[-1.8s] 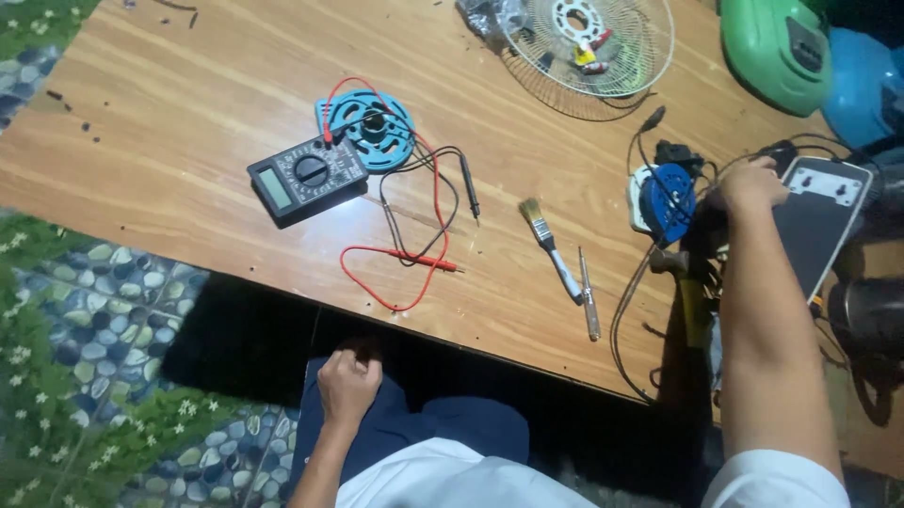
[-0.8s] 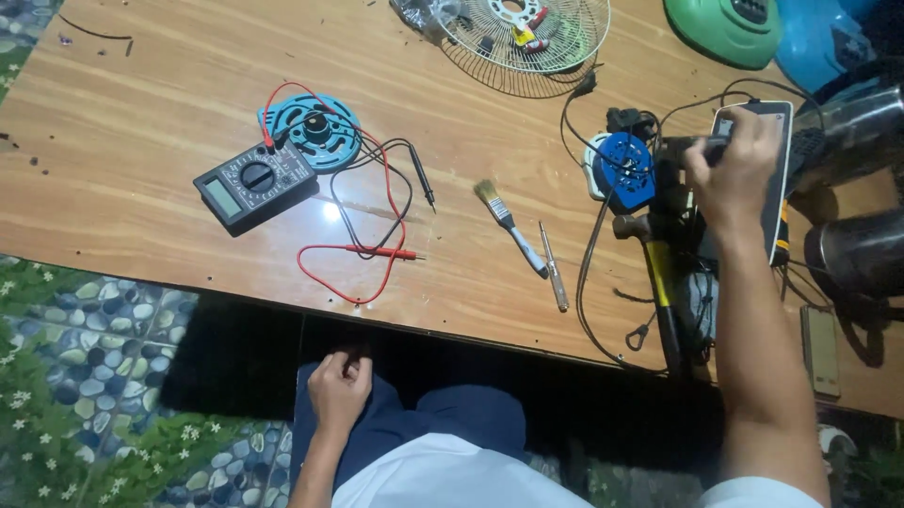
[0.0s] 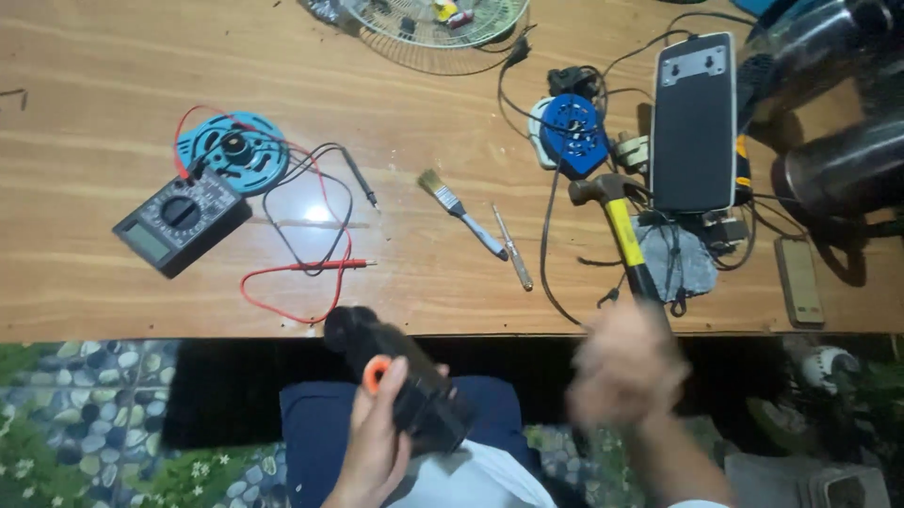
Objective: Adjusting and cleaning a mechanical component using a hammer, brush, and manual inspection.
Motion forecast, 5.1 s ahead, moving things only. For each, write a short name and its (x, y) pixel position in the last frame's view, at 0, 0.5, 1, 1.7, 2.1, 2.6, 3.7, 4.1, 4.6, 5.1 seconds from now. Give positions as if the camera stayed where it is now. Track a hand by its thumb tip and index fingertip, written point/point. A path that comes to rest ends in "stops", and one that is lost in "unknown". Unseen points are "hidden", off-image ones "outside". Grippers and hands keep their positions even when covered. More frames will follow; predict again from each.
black plastic fan neck with orange ring: (400, 378) (411, 429) (397, 430) (400, 427) (391, 432) (369, 407) (377, 396) (379, 409) (374, 405) (360, 405)
left hand: (394, 366)/(413, 354) (431, 448)/(411, 405) (418, 453)/(398, 415) (421, 433)/(398, 403) (428, 454)/(405, 431) (404, 418)/(406, 418) (312, 388)/(390, 365) (312, 404)/(381, 361) (309, 393)/(367, 375) (300, 392)/(368, 393)
right hand: (587, 384)/(591, 373) (730, 93)/(745, 111) (793, 36)/(775, 69) outside (482, 292)/(451, 248) (411, 455)/(395, 392) (419, 427)/(423, 395) (432, 413)/(408, 412) (426, 420)/(407, 420) (453, 349)/(446, 332)

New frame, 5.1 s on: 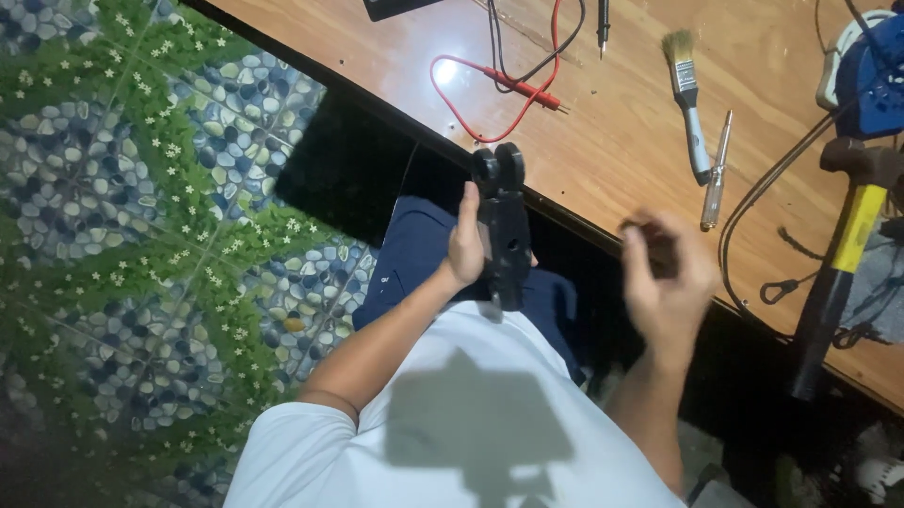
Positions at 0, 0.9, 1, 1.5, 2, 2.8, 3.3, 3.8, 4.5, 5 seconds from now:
black plastic fan neck with orange ring: (503, 229) (511, 235) (517, 237) (518, 240) (516, 244) (508, 228) stops
small paintbrush: (686, 102) (709, 87) (710, 100) (622, 168) (565, 290) (584, 339) (613, 279) (599, 276) (632, 252) (640, 246)
left hand: (455, 183)/(516, 223) (549, 245)/(511, 226) (552, 246)/(509, 230) (564, 254)/(513, 228) (481, 200)/(522, 229) (476, 179)/(528, 195) (494, 176)/(531, 204) (502, 173)/(529, 206) (501, 160)/(528, 224) (504, 157)/(526, 216)
right hand: (629, 230)/(638, 209) (715, 139)/(722, 126) (698, 164)/(707, 146) (617, 209)/(626, 184) (595, 306)/(584, 292) (611, 362)/(601, 334) (635, 301)/(651, 275) (617, 292)/(630, 267) (662, 239)/(653, 226) (634, 238)/(639, 237)

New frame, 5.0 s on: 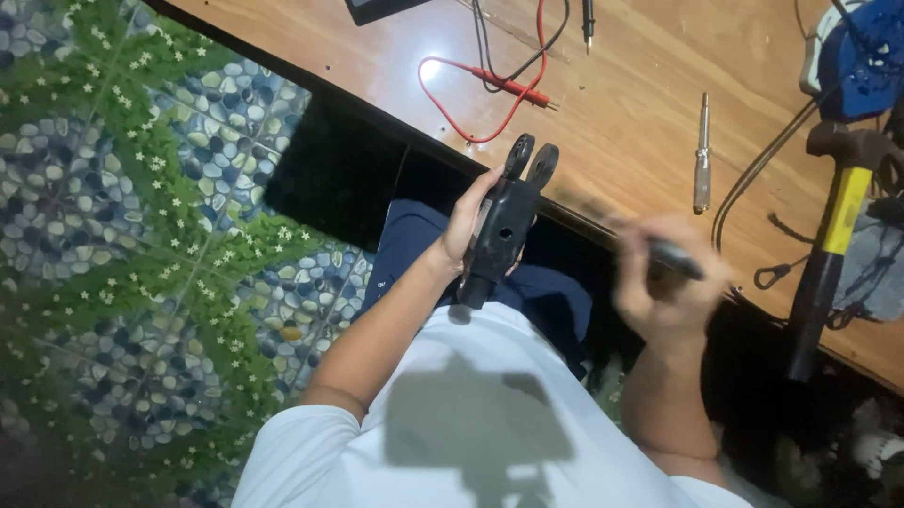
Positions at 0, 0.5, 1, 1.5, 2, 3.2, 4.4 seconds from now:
black plastic fan neck with orange ring: (504, 226) (510, 227) (511, 228) (520, 229) (526, 229) (515, 226) (519, 238)
small paintbrush: (629, 236) (561, 271) (633, 268) (561, 257) (567, 260) (549, 262) (626, 254)
left hand: (490, 155)/(515, 213) (514, 163)/(521, 168) (504, 191)/(499, 222) (501, 207)/(514, 200) (566, 267)/(522, 177) (486, 179)/(523, 205) (493, 200)/(505, 261)
right hand: (621, 228)/(626, 227) (569, 270)/(565, 273) (667, 243)/(641, 261) (532, 256)/(547, 218) (556, 237)/(545, 215) (537, 262)/(527, 249) (645, 244)/(632, 263)

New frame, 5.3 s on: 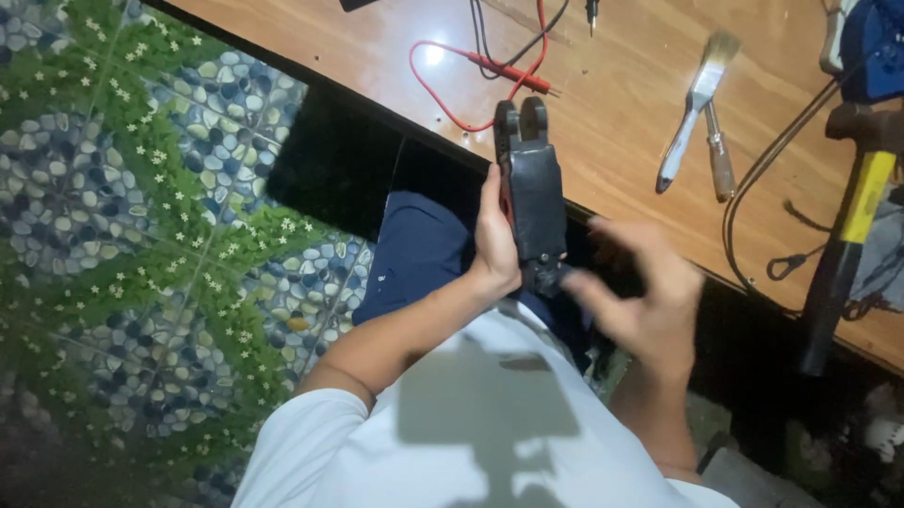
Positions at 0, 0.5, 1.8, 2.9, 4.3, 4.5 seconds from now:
black plastic fan neck with orange ring: (534, 195) (565, 166) (578, 164) (581, 160) (559, 140) (560, 141)
left hand: (492, 163)/(529, 185) (571, 227)/(546, 241) (597, 180)/(565, 131) (595, 174)/(569, 131) (575, 163)/(547, 106) (575, 166)/(549, 108)
right hand: (563, 274)/(594, 223) (624, 208)/(647, 179) (650, 179)/(648, 135) (641, 165)/(646, 135) (619, 149)/(622, 113) (616, 144)/(635, 100)

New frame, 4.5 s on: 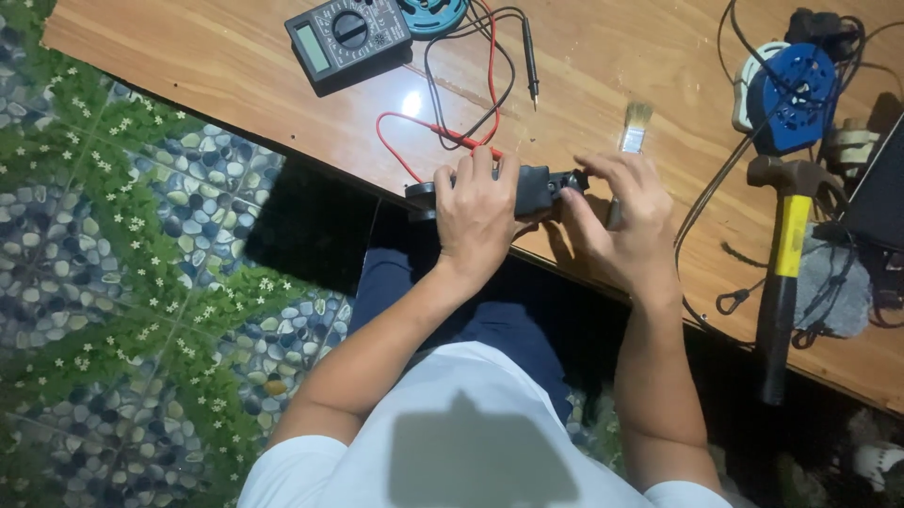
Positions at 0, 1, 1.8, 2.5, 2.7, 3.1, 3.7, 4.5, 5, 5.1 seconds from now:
right hand: (564, 190)/(575, 155) (566, 183)/(589, 147) (581, 195)/(587, 148) (570, 184)/(573, 148) (568, 183)/(583, 157) (580, 192)/(577, 165) (577, 189)/(592, 155) (577, 186)/(597, 162) (574, 192)/(603, 142) (573, 185)/(602, 152)

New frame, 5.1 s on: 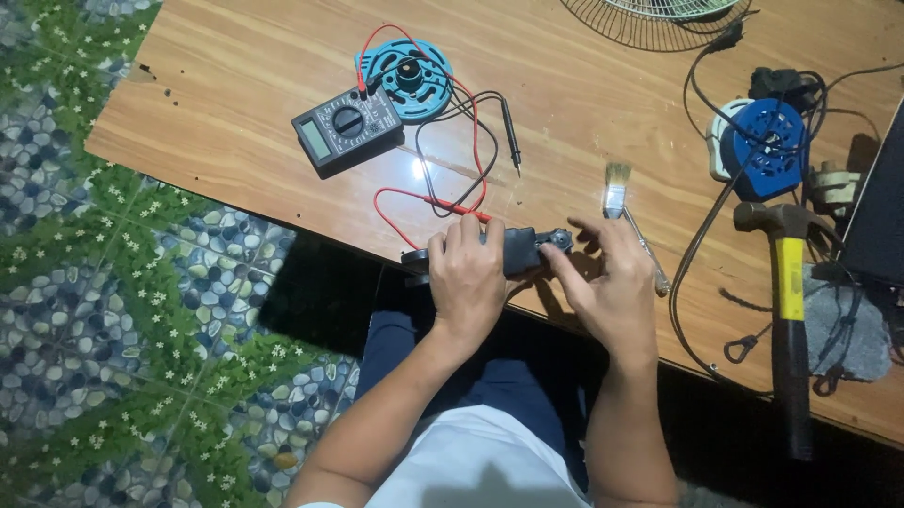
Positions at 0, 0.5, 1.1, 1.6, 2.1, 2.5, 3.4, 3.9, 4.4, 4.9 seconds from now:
right hand: (546, 246)/(569, 216) (554, 251)/(554, 218) (552, 247)/(561, 219) (546, 248)/(567, 214) (555, 253)/(560, 218) (549, 253)/(562, 215) (557, 256)/(550, 223) (555, 257)/(551, 221) (542, 255)/(564, 217) (551, 252)/(562, 228)

